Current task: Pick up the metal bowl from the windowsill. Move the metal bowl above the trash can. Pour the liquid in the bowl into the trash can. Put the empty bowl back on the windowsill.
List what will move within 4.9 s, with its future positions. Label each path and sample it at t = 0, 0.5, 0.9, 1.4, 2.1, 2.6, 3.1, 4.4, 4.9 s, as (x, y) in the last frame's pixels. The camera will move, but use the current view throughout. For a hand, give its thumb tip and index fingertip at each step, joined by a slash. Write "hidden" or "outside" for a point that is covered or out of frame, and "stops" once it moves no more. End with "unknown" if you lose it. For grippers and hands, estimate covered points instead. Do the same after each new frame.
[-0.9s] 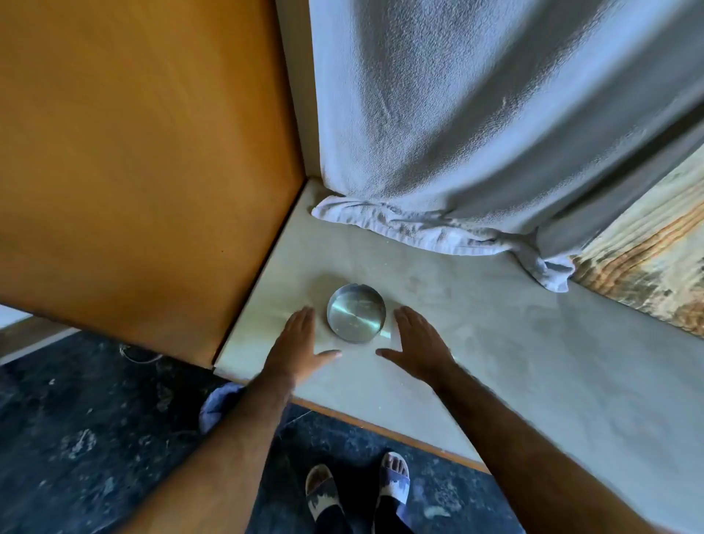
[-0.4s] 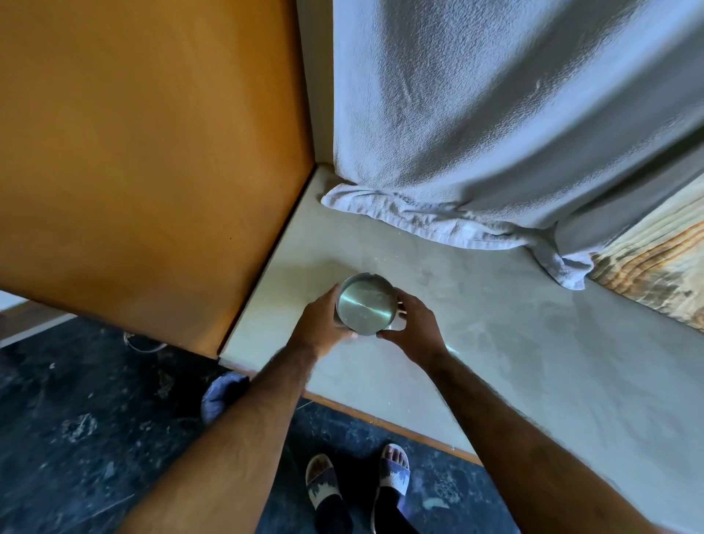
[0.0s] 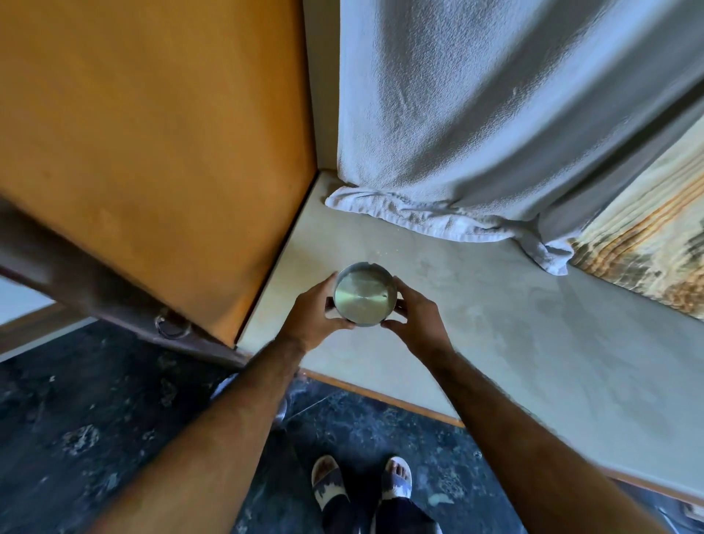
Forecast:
round metal bowl: (364, 294) (326, 350) (225, 416) (169, 416) (231, 397) (228, 401) (225, 404) (193, 428) (247, 387)
left hand: (356, 330)/(343, 275) (307, 388)/(290, 330) (204, 458)/(183, 400) (142, 441)/(131, 404) (224, 399)/(217, 407) (219, 398)/(214, 408) (214, 419)/(203, 407) (164, 440)/(163, 432) (210, 392)/(213, 378)
right hand: (381, 327)/(390, 278) (359, 371)/(353, 325) (260, 428)/(250, 382) (198, 429)/(196, 397) (240, 393)/(243, 396) (239, 398)/(242, 402) (240, 386)/(239, 400) (213, 436)/(217, 412) (269, 404)/(275, 385)

